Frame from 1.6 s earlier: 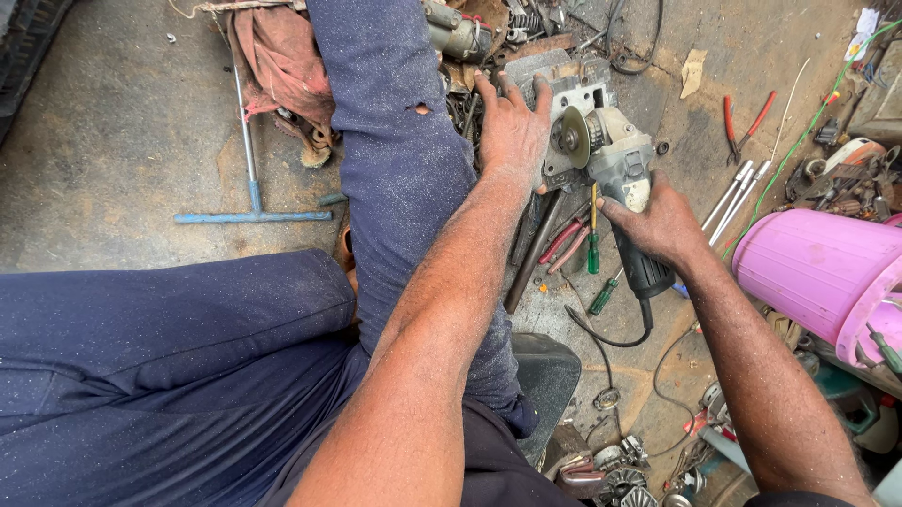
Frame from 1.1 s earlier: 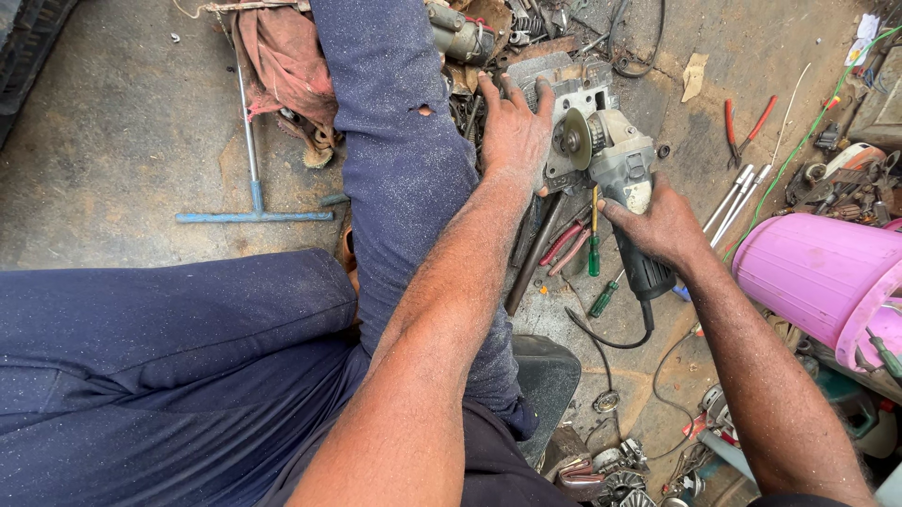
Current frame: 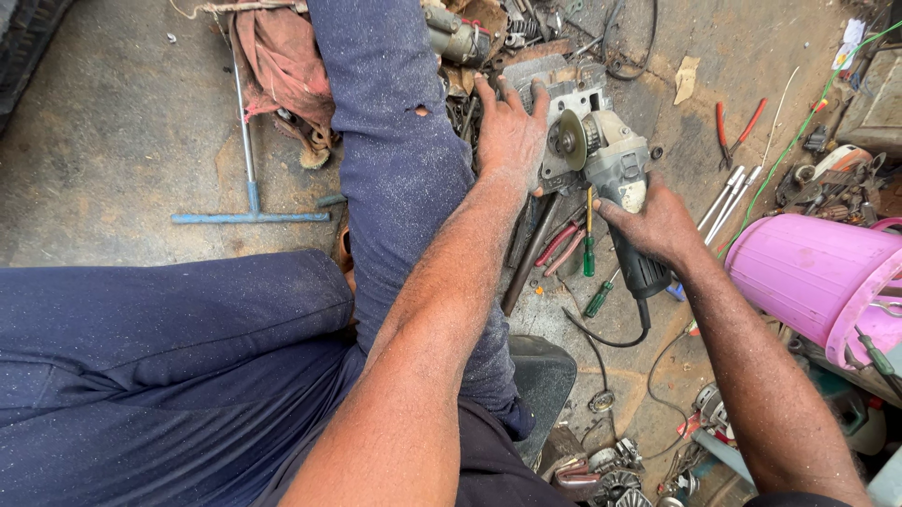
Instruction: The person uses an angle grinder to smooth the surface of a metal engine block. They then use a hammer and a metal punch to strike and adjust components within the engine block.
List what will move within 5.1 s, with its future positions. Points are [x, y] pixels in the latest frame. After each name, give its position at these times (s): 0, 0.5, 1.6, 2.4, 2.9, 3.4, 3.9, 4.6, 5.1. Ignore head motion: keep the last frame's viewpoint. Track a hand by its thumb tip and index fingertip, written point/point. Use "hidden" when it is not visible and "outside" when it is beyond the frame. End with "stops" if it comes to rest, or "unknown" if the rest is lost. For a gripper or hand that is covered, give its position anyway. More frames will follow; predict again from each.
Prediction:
angle grinder: [622, 190] [616, 202] [598, 296] [707, 334] [682, 375] [608, 351] [599, 353] [589, 353] [581, 367]
left hand: [530, 205]/[531, 80] [533, 203]/[526, 79] [511, 196]/[503, 73] [515, 192]/[504, 62] [547, 144]/[540, 47] [535, 58]/[544, 1] [467, 124]/[480, 46] [166, 73]/outside [270, 130]/outside
right hand: [600, 208]/[638, 188] [598, 215]/[631, 190] [654, 306]/[602, 287] [700, 347]/[715, 326] [692, 390]/[699, 374] [627, 358]/[618, 358] [620, 359]/[612, 359] [609, 359]/[600, 379] [541, 274]/[556, 267]

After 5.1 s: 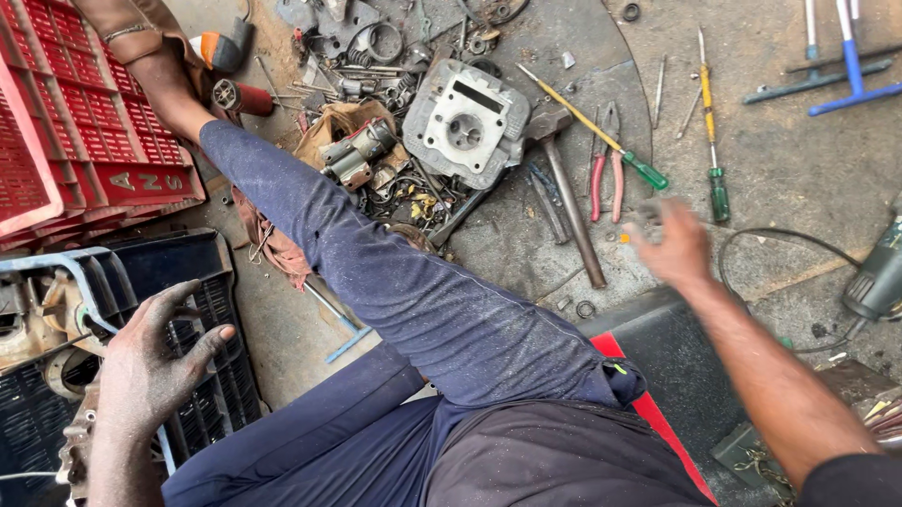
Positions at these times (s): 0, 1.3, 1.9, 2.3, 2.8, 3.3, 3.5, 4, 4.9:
metal-handled sledge hammer: [568, 194] [575, 216] outside outside [838, 267] [719, 189] [726, 199] [704, 195] [729, 186]
long steel punch: [461, 214] [461, 214] [461, 214] [461, 214] hidden hidden hidden [483, 208] [462, 125]
left hand: [233, 332]/[190, 284] [210, 386]/[162, 334] outside outside [376, 284]/[352, 254] [464, 156]/[431, 146] [500, 195]/[467, 184] [506, 209]/[495, 198] [480, 132]/[475, 109]
right hand: [631, 228]/[644, 209] [553, 211]/[558, 211] outside outside [791, 268]/[798, 267] [701, 225]/[717, 237] [700, 191]/[698, 196] [675, 198]/[670, 195] [699, 185]/[697, 185]

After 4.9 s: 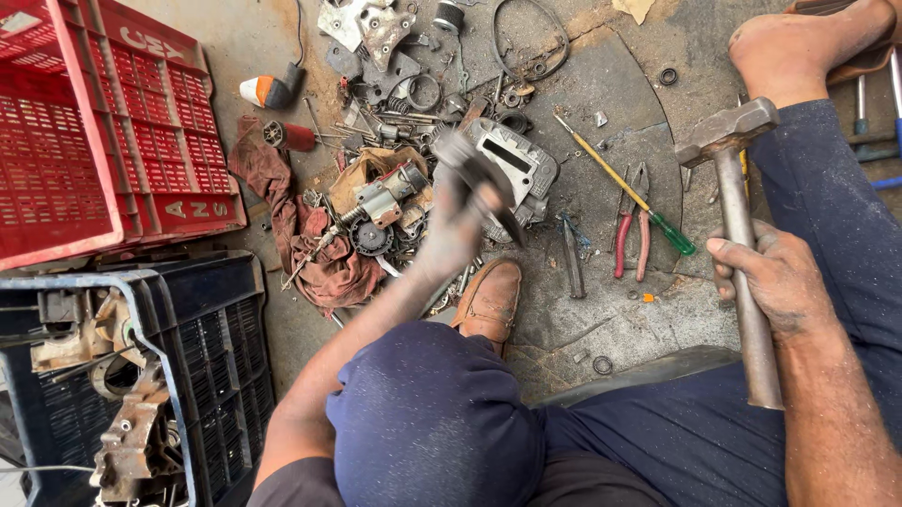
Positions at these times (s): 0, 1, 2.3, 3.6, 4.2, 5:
metal-handled sledge hammer: [741, 246] [719, 260] [711, 257] [842, 438] outside outside
long steel punch: [482, 190] [454, 167] [458, 153] [485, 436] [366, 416] [355, 343]
left hand: [495, 198]/[496, 176] [464, 140]/[446, 165] [471, 114]/[473, 145] [535, 331]/[519, 323] [360, 318]/[413, 318] [361, 276]/[407, 266]
right hand: [710, 244]/[711, 243] [691, 258]/[692, 256] [682, 261]/[681, 254] [796, 440]/[790, 411] outside outside

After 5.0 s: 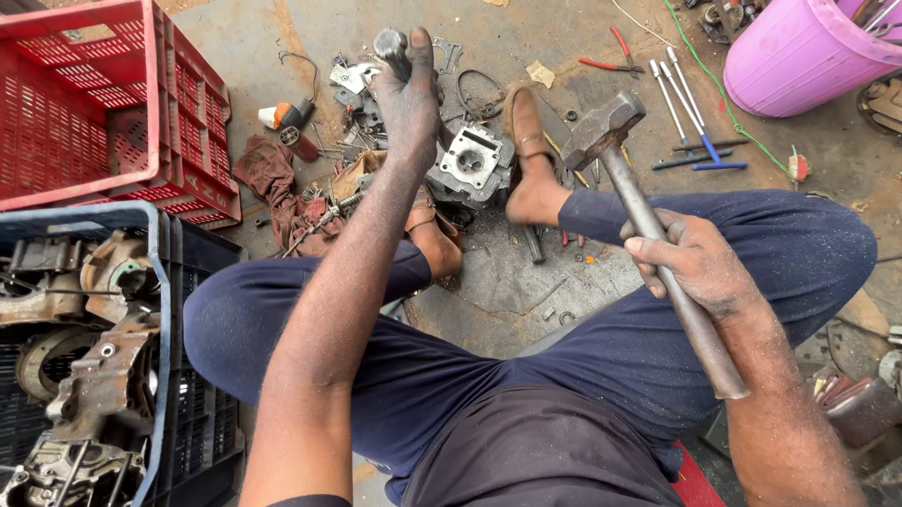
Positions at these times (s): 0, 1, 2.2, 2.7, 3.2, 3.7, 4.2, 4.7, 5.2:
metal-handled sledge hammer: [653, 237] [606, 185] [621, 139] [606, 158] [602, 163] [587, 152] [587, 158] [562, 161] [568, 7]
long steel punch: [409, 82] [438, 116] [455, 103] [446, 103] [447, 97] [461, 112] [447, 103] [459, 111] [460, 120]
left hand: [418, 41]/[428, 78] [438, 86]/[444, 112] [475, 85]/[469, 112] [458, 81]/[461, 105] [463, 79]/[466, 107] [479, 96]/[474, 123] [462, 86]/[465, 109] [484, 97]/[476, 116] [476, 111]/[469, 118]
right hand: [630, 245]/[624, 239] [590, 189]/[588, 193] [606, 170]/[604, 159] [589, 184]/[590, 177] [586, 187]/[588, 181] [575, 165]/[570, 165] [574, 170]/[573, 170] [551, 171]/[554, 172] [558, 41]/[550, 50]

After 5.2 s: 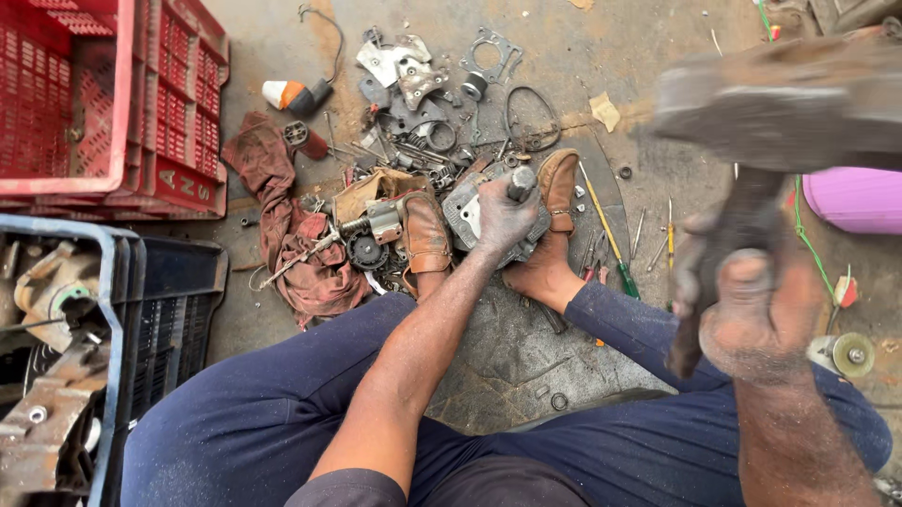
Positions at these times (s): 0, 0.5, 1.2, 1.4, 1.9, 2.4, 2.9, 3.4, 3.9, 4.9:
metal-handled sledge hammer: [747, 211] [677, 294] [669, 332] [669, 333] [669, 338] [672, 275] [844, 266] [668, 281] [699, 327] [674, 322]
long steel punch: [516, 192] [501, 171] [497, 169] [504, 167] [523, 170] [530, 200] [537, 199] [532, 215] [508, 173] [529, 187]
left hand: [537, 186]/[527, 193] [527, 172]/[517, 183] [526, 169]/[512, 182] [533, 171]/[515, 185] [547, 177]/[531, 190] [544, 205]/[540, 205] [550, 206]/[549, 202] [544, 209]/[547, 197] [531, 177]/[516, 190] [543, 189]/[535, 195]
right hand: [722, 260]/[694, 240] [674, 278]/[652, 296] [673, 320]/[647, 337] [672, 320]/[647, 336] [670, 328]/[645, 340] [664, 283]/[645, 295] [516, 262]/[529, 240] [656, 269]/[652, 290] [657, 335]/[669, 340] [640, 334]/[649, 336]

